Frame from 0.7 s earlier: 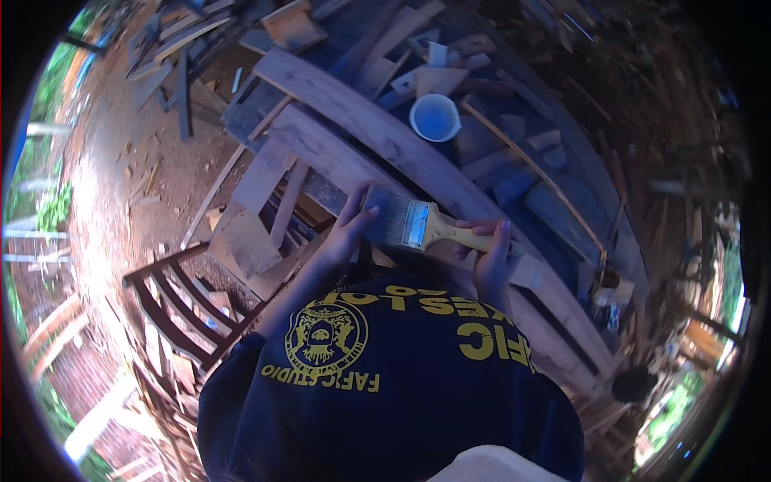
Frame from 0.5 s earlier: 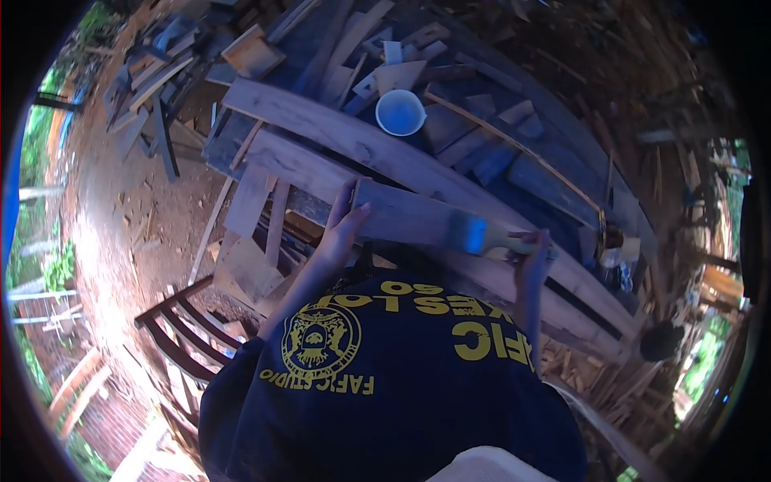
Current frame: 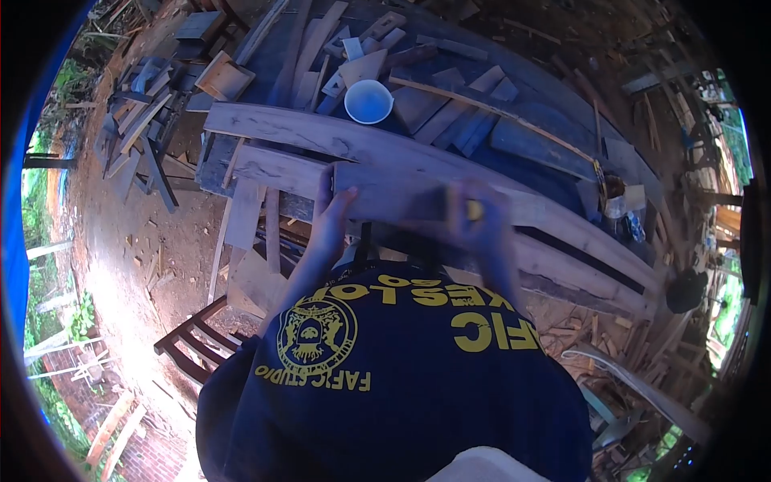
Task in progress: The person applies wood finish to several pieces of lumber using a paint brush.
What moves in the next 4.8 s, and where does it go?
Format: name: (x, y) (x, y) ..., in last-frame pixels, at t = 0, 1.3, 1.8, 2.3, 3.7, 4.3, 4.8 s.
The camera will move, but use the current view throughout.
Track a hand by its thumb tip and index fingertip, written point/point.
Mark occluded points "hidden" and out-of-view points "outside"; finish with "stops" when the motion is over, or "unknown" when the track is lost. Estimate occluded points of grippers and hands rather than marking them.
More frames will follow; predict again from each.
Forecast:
short wooden plank: (431, 200) (494, 209) (485, 199) (494, 217) (506, 223) (500, 222) (491, 224)
paint brush with pale yellow handle: (448, 206) (527, 224) (514, 218) (603, 217) (593, 258) (578, 260) (580, 267)
worn paint brush with blue handle: hidden (625, 187) (625, 187) (623, 180) (596, 228) (577, 235) (580, 240)
left hand: (352, 190)/(341, 163) (417, 199)/(410, 164) (401, 186)/(395, 160) (398, 201)/(385, 191) (442, 204)/(427, 190) (424, 204)/(410, 189) (425, 195)/(404, 175)
right hand: (464, 191)/(463, 189) (564, 233)/(552, 238) (512, 218)/(517, 214) (609, 182)/(604, 186) (623, 225)/(612, 227) (598, 229)/(593, 235) (608, 235)/(600, 239)

